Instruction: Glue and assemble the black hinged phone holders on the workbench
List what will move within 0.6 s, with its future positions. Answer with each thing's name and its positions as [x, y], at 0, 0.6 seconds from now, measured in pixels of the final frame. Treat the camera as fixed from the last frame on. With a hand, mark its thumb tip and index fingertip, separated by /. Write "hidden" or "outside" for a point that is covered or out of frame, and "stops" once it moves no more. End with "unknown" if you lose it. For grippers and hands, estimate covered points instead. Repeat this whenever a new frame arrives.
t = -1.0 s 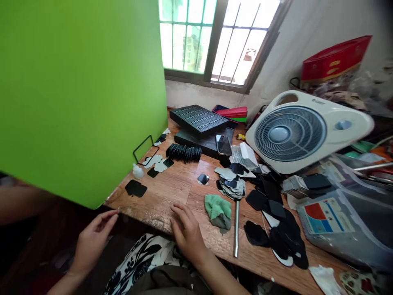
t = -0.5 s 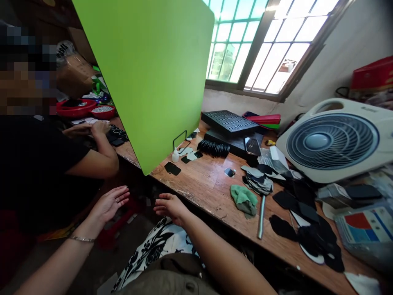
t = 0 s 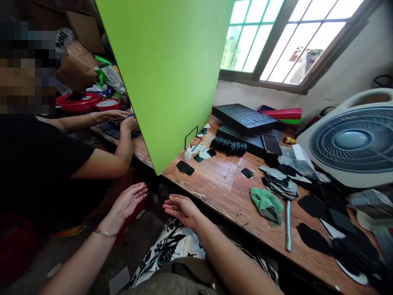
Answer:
right hand: [170, 197]/[170, 196] [159, 189]/[158, 187]

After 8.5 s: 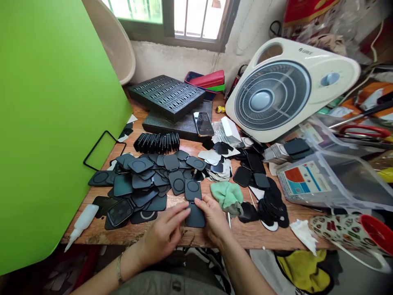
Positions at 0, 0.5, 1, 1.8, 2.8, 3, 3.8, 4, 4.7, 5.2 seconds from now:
black hinged phone holder: [194, 203] [193, 220] [193, 220] [193, 226] [205, 222] stops
black hinged phone holder: [189, 159] [189, 159] [189, 159] [189, 159] [189, 159] [197, 159] [191, 182] [165, 217] [154, 262] [151, 261]
left hand: [177, 222]/[189, 208] [192, 189]/[194, 188] [182, 199]/[186, 194] [182, 207]/[185, 206] [186, 220]/[188, 209] [186, 218]/[188, 205] [178, 185]/[178, 176] [161, 217]/[162, 215] [153, 256]/[157, 244] [147, 255]/[155, 238]
right hand: [195, 197]/[192, 195] [196, 216]/[191, 206] [210, 226]/[205, 222] [204, 236]/[202, 226] [209, 187]/[199, 171] [209, 167]/[200, 157] [212, 174]/[206, 172] [182, 209]/[182, 206] [177, 272]/[174, 261] [172, 259]/[173, 249]

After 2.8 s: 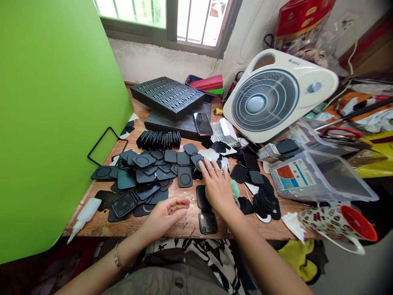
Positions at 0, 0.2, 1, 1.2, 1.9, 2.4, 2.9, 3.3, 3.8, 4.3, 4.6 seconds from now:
black hinged phone holder: [194, 155] [198, 157] [195, 175] [171, 207] [161, 248] [158, 248] [149, 252] [149, 268] [165, 253] [169, 251] [163, 250]
left hand: [189, 211]/[190, 202] [190, 209]/[190, 199] [183, 178]/[182, 171] [167, 207]/[167, 206] [159, 243]/[162, 234] [154, 243]/[159, 229] [143, 250]/[149, 241] [142, 271]/[151, 257] [165, 254]/[170, 251] [167, 260]/[173, 258] [165, 251]/[168, 247]
right hand: [209, 183]/[200, 167] [209, 164]/[200, 155] [214, 168]/[208, 167] [187, 199]/[186, 197] [184, 253]/[180, 246] [179, 243]/[178, 236] [171, 241]/[169, 238] [176, 238]/[172, 242] [179, 249]/[174, 240] [186, 225]/[182, 220] [184, 245]/[179, 229]

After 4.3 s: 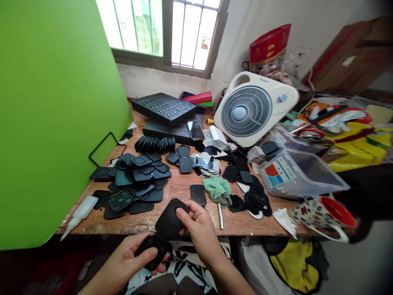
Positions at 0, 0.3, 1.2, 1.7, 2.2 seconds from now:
black hinged phone holder: [162, 234] [159, 231] [173, 219] [180, 209] [184, 204]
left hand: [160, 245]/[166, 248] [158, 238]/[161, 238] [165, 236]/[170, 227] [147, 219]/[149, 200] [180, 243]/[187, 222]
right hand: [177, 209]/[175, 209] [175, 226]/[172, 213] [182, 197]/[183, 192] [184, 191]/[183, 184] [187, 189]/[182, 180]

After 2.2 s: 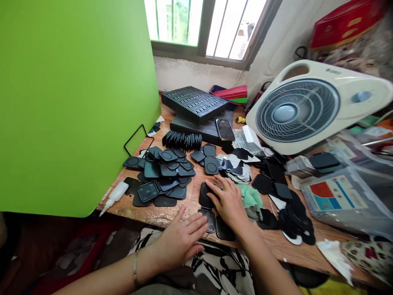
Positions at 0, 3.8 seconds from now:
black hinged phone holder: [207, 207] [207, 217]
row of stacked black plates: [182, 141] [280, 207]
left hand: [202, 248]/[211, 227] [254, 174]/[250, 172]
right hand: [211, 192]/[206, 182] [342, 244]/[319, 221]

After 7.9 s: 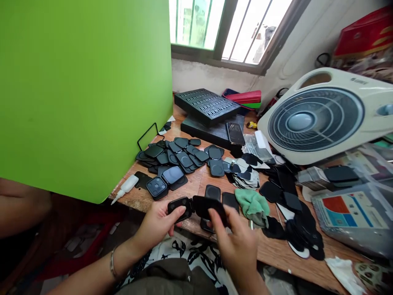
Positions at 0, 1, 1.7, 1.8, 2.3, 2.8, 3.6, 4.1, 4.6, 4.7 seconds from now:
black hinged phone holder: [192, 206] [194, 224] [194, 207] [194, 201] [194, 200] [192, 194] [195, 189] stops
black hinged phone holder: [165, 181] [165, 181] [165, 181] [165, 181] [165, 181] [162, 179] [176, 201] [178, 208] [178, 220] [179, 222]
left hand: [187, 207]/[184, 212] [190, 230]/[185, 238] [191, 236]/[187, 246] [188, 235]/[184, 244] [187, 236]/[198, 221] [165, 185]/[166, 173] [167, 202]/[159, 209] [176, 213]/[175, 214] [174, 232]/[171, 239] [175, 238]/[172, 244]
right hand: [211, 214]/[212, 208] [212, 219]/[213, 215] [200, 185]/[200, 187] [199, 181]/[199, 183] [199, 193]/[201, 181] [184, 211]/[184, 198] [186, 193]/[193, 178] [193, 207]/[193, 200] [198, 204]/[194, 209] [197, 196]/[195, 208]

